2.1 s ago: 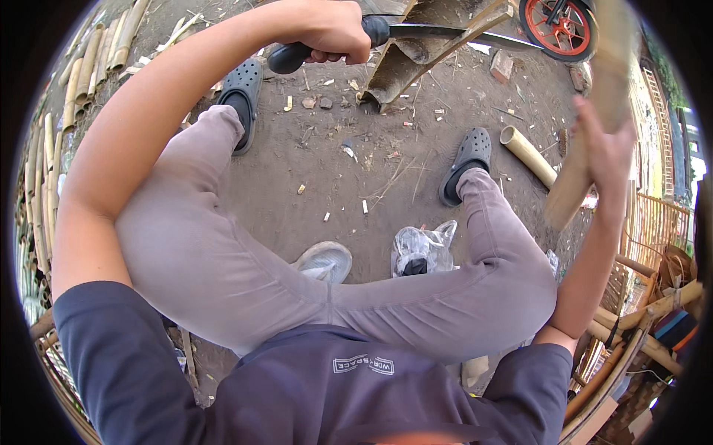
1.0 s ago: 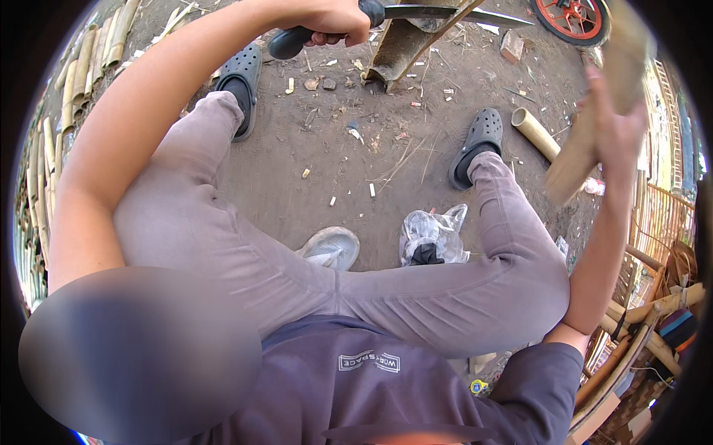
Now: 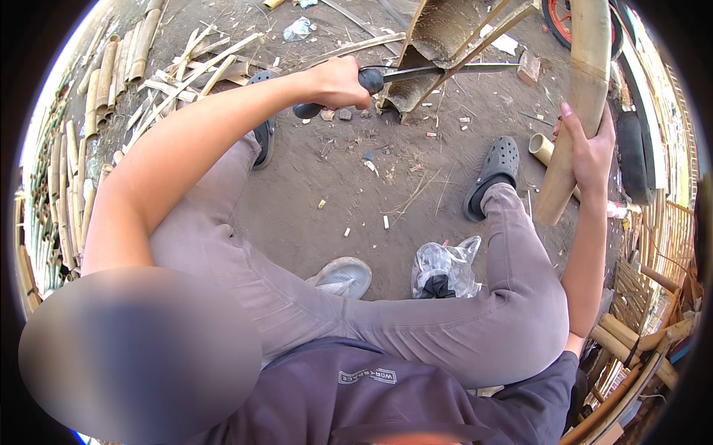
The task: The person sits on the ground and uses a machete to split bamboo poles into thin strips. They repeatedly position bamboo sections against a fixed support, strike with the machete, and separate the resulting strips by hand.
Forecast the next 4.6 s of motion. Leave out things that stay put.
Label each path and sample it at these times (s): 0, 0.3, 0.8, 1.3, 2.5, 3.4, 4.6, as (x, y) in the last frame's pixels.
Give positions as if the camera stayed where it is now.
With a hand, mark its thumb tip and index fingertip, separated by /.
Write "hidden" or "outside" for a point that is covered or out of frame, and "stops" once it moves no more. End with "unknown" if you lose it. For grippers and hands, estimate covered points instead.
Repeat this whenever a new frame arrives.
machete with black handle: (403, 73) (400, 61) (377, 40) (392, 55) (416, 84) (399, 67) (406, 73)
round bamboo pole used as mallet: (585, 98) (591, 101) (565, 83) (558, 87) (595, 105) (533, 106) (546, 100)
wide half-split bamboo section: (432, 42) (422, 39) (394, 13) (411, 23) (456, 45) (418, 50) (429, 45)
narrow bamboo strip: hidden hidden hidden hidden (494, 60) (446, 49) (454, 50)
left hand: (359, 103)/(343, 93) (364, 98)/(347, 89) (346, 82)/(325, 87) (353, 99)/(339, 94) (374, 120)/(358, 110) (365, 106)/(353, 101) (376, 106)/(361, 105)
right hand: (563, 103)/(575, 98) (569, 104)/(580, 96) (546, 80)/(553, 75) (538, 99)/(548, 93) (571, 104)/(586, 97) (514, 123)/(540, 104) (522, 117)/(542, 107)

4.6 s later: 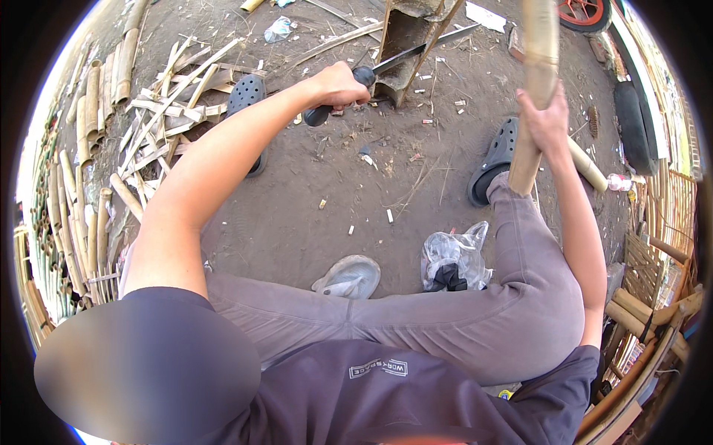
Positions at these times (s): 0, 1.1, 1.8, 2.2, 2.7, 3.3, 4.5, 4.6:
machete with black handle: (390, 62) (386, 70) (374, 74) (378, 86) (375, 94) (375, 102) (376, 113) (373, 114)
round bamboo pole used as mallet: (539, 76) (551, 72) (523, 88) (485, 89) (456, 126) (449, 142) (574, 119) (576, 122)
wide half-split bamboo section: (410, 31) (397, 42) (377, 47) (396, 15) (413, 19) (422, 33) (417, 53) (417, 53)
narrow bamboo strip: (437, 33) (419, 41) (393, 52) (424, 24) (448, 24) (490, 43) (442, 69) (442, 69)
left hand: (363, 101)/(348, 101) (363, 107)/(353, 109) (347, 113)/(340, 115) (355, 121)/(345, 122) (355, 125)/(344, 126) (352, 134)/(342, 133) (354, 143)/(348, 143) (352, 143)/(346, 145)
right hand: (516, 95)/(535, 83) (527, 47)/(539, 48) (493, 74)/(511, 65) (474, 109)/(486, 91) (454, 137)/(468, 118) (448, 157)/(460, 144) (553, 125)/(558, 128) (560, 128)/(564, 130)

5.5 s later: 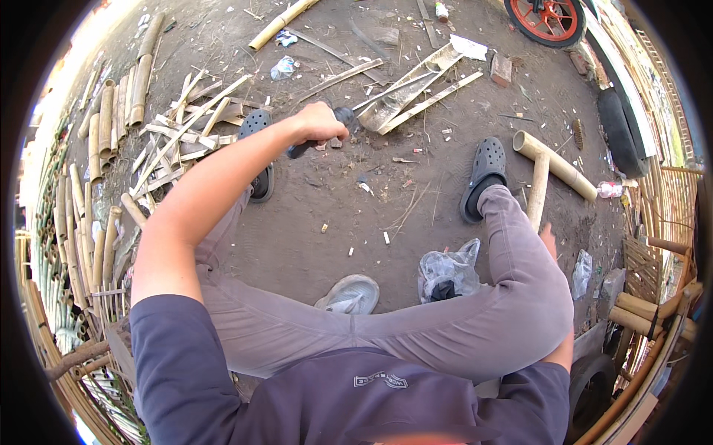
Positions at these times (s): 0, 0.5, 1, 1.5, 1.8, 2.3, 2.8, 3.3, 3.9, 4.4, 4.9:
machete with black handle: (368, 101) (352, 103) (344, 105) (352, 104) (346, 112) (350, 112) (356, 117) (320, 111) (346, 125) (361, 135) (363, 121)
narrow bamboo strip: (432, 101) (432, 101) (432, 101) (429, 104) (439, 118) (457, 144) (458, 157) (475, 153) (470, 155) (471, 154) (474, 161)
left hand: (338, 138)/(325, 140) (319, 131)/(302, 132) (316, 129)/(302, 130) (330, 134)/(317, 135) (320, 133)/(308, 129) (315, 133)/(310, 128) (322, 137)/(316, 133) (275, 132)/(270, 122) (298, 131)/(298, 120) (318, 132)/(321, 122) (324, 123)/(325, 117)
right hand: (527, 230)/(544, 221) (446, 137)/(447, 118) (416, 121)/(411, 100) (414, 120)/(411, 114) (414, 125)/(409, 116) (417, 140)/(421, 137) (420, 142)/(428, 154) (436, 134)/(439, 145) (436, 131)/(440, 141) (435, 128)/(441, 137) (432, 128)/(441, 133)

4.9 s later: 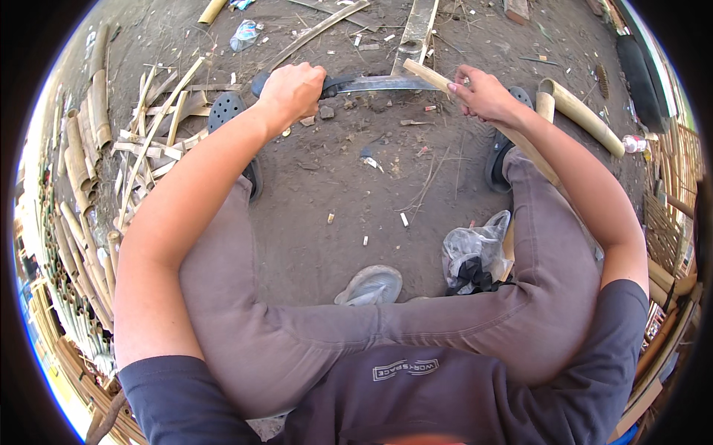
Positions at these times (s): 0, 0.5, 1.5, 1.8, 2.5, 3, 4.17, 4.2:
machete with black handle: (359, 83) (364, 81) (344, 107) (357, 105) (376, 100) (388, 111) (345, 62) (341, 59)
narrow bamboo strip: (507, 129) (508, 123) (484, 101) (472, 87) (469, 79) (474, 73) (489, 122) (489, 124)
left hand: (308, 94)/(308, 86) (317, 98)/(317, 87) (295, 141)/(284, 131) (325, 144)/(317, 141) (349, 137)/(341, 134) (356, 146)/(351, 142) (304, 79)/(302, 74) (298, 77)/(296, 73)
right hand: (449, 85)/(460, 89) (459, 77)/(470, 81) (471, 92)/(480, 97) (474, 87)/(483, 87) (470, 80)/(480, 83) (478, 74)/(488, 77) (468, 107)/(463, 106) (469, 110)/(464, 109)

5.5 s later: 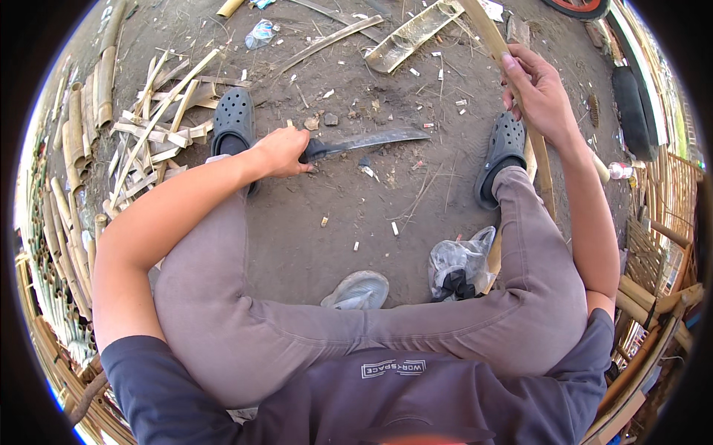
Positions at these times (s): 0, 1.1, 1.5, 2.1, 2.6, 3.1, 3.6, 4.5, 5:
narrow bamboo strip: (521, 95) (476, 108) (474, 100) (483, 102) (559, 99) (560, 109) (544, 121) (185, 105) (185, 105)
left hand: (307, 168)/(297, 143) (400, 67)/(393, 64) (395, 81)/(391, 67) (430, 104)/(410, 105) (416, 156)/(393, 155) (193, 91)/(183, 72) (365, 112)/(366, 107) (222, 219)/(242, 217) (221, 210)/(237, 209)
right hand: (503, 58)/(495, 54) (449, 88)/(443, 87) (448, 87)/(442, 86) (446, 80)/(439, 81) (539, 25)/(528, 28) (533, 39)/(525, 35) (516, 106)/(518, 99) (249, 52)/(262, 33) (428, 36)/(436, 52)

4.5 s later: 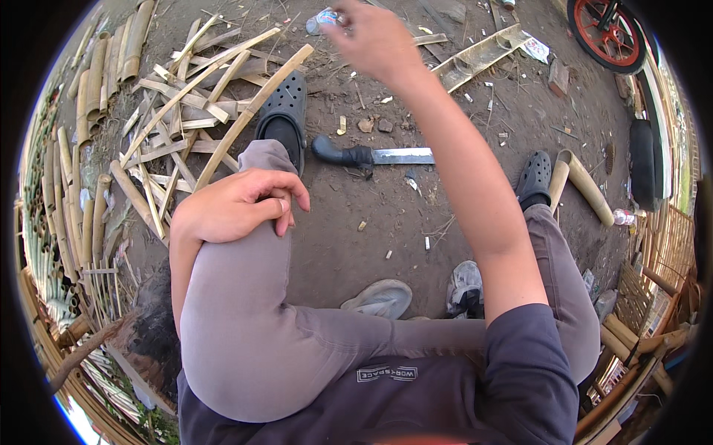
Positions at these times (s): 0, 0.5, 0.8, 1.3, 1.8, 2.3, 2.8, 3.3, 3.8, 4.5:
machete with black handle: (388, 156) (388, 156) (388, 156) (388, 156) (388, 156) (393, 153) (388, 154) (393, 151) (397, 140) (257, 70)
wide half-split bamboo section: (479, 58) (475, 58) (472, 58) (464, 40) (538, 108) (524, 101) (448, 103) (451, 121) (470, 103) (464, 116)
left hand: (282, 208)/(303, 210) (284, 199)/(300, 200) (236, 145)/(233, 139) (233, 142)/(226, 135) (233, 116)/(223, 96) (328, 158)/(341, 139) (323, 161)/(333, 148) (329, 156)/(344, 138) (341, 155)/(339, 129) (251, 71)/(235, 99)
right hand: (333, 37)/(346, 21) (478, 62)/(482, 78) (483, 63)/(494, 68) (483, 46)/(481, 49) (528, 102)/(521, 95) (515, 102)/(502, 95) (480, 89)/(466, 84) (492, 74)/(472, 66) (522, 61)/(506, 54) (518, 69)/(513, 69)

